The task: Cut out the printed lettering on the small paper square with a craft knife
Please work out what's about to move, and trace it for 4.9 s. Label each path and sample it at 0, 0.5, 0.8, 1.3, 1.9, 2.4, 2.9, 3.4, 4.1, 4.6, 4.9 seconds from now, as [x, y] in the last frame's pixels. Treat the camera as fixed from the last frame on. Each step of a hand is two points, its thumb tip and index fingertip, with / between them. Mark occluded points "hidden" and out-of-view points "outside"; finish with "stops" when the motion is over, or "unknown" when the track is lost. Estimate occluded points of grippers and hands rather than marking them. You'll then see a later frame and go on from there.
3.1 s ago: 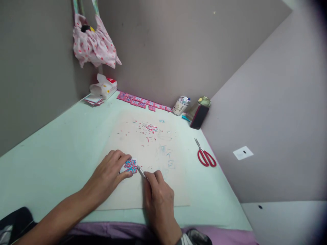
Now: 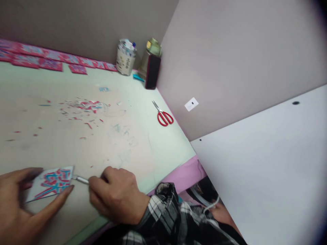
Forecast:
small paper square with pink and blue lettering: hidden [56, 187] [52, 185] [49, 184] stops
silver craft knife: [84, 180] [82, 183] [80, 186] [78, 186] [76, 185] [83, 185] [80, 187] [76, 192] [74, 192] [76, 189] [77, 186]
right hand: [90, 190]/[96, 189] [91, 186]/[85, 182] [89, 188]/[83, 184] [93, 190]/[83, 185] [95, 190]/[83, 183] [94, 193]/[86, 186] [91, 196]/[83, 188] [88, 199]/[80, 192] [89, 201]/[81, 193] [89, 198]/[82, 191] [89, 194]/[83, 188]

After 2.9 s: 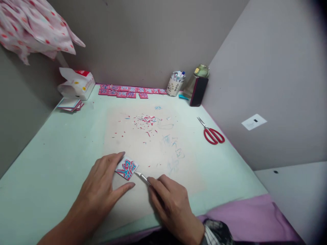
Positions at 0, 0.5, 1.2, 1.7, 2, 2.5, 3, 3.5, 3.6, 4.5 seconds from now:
left hand: [130, 178]/[123, 155] [126, 173]/[123, 156] [125, 172]/[123, 155] [125, 172]/[123, 155] [126, 173]/[124, 157] [126, 173]/[127, 160] [126, 173]/[128, 161] [126, 173]/[127, 161] [125, 173]/[127, 161] [132, 169]/[131, 172]

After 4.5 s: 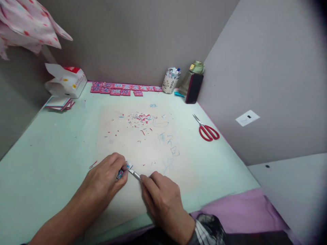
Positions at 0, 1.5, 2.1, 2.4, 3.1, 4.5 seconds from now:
left hand: [125, 168]/[125, 171] [124, 170]/[120, 155] [124, 171]/[119, 157] [124, 171]/[120, 157] [123, 172]/[120, 158] [123, 172]/[120, 161]

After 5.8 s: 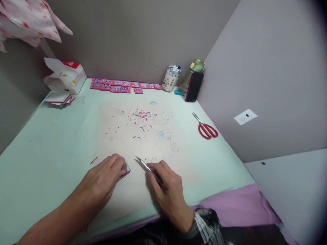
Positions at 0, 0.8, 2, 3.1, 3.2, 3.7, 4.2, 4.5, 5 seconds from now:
small paper square with pink and blue lettering: [124, 170] [122, 173] [117, 172] [116, 172] stops
silver craft knife: [146, 165] [135, 165] [141, 162] [137, 178] [137, 178] [136, 176] [136, 176] [137, 176] [136, 174]
left hand: [123, 168]/[123, 173] [120, 170]/[126, 174] [120, 172]/[119, 154] [121, 172]/[117, 157] [122, 173]/[117, 157] [123, 173]/[113, 157] stops
right hand: [153, 172]/[146, 169] [125, 175]/[126, 172] [145, 170]/[138, 165] [143, 186]/[138, 184] [143, 185]/[138, 183] [143, 184]/[138, 181] [141, 183]/[137, 182] [143, 182]/[138, 181] [143, 180]/[139, 179]

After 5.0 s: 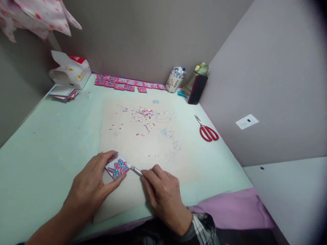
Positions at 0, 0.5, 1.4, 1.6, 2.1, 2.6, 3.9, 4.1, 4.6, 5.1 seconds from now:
left hand: [124, 170]/[116, 156] [119, 174]/[118, 154] [119, 174]/[117, 155] [119, 173]/[117, 154] [119, 174]/[117, 155] [120, 173]/[117, 155] [123, 163]/[122, 167] [120, 157]/[119, 163] [120, 153]/[119, 160] [114, 137]/[111, 139]

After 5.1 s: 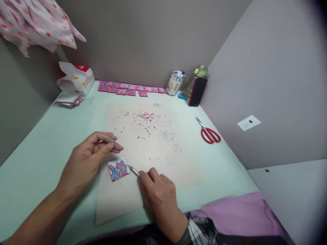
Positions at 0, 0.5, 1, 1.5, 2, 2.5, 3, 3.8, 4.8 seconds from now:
silver craft knife: [136, 173] [136, 173] [136, 172] [136, 172] [137, 176] [137, 174] [135, 172] [136, 170] [138, 165]
left hand: [114, 140]/[112, 142] [126, 166]/[124, 169] [125, 161]/[124, 166] [126, 149]/[126, 155] [126, 170]/[120, 155] [126, 169]/[119, 155] [126, 169]/[119, 156] [125, 168]/[118, 157] [124, 169]/[118, 159]
right hand: [145, 179]/[141, 179] [142, 179]/[141, 181] [143, 178]/[140, 178] [143, 178]/[140, 177] [146, 183]/[139, 174] [146, 182]/[139, 175] [144, 182]/[137, 174] [144, 180]/[138, 173] [144, 171]/[139, 168]

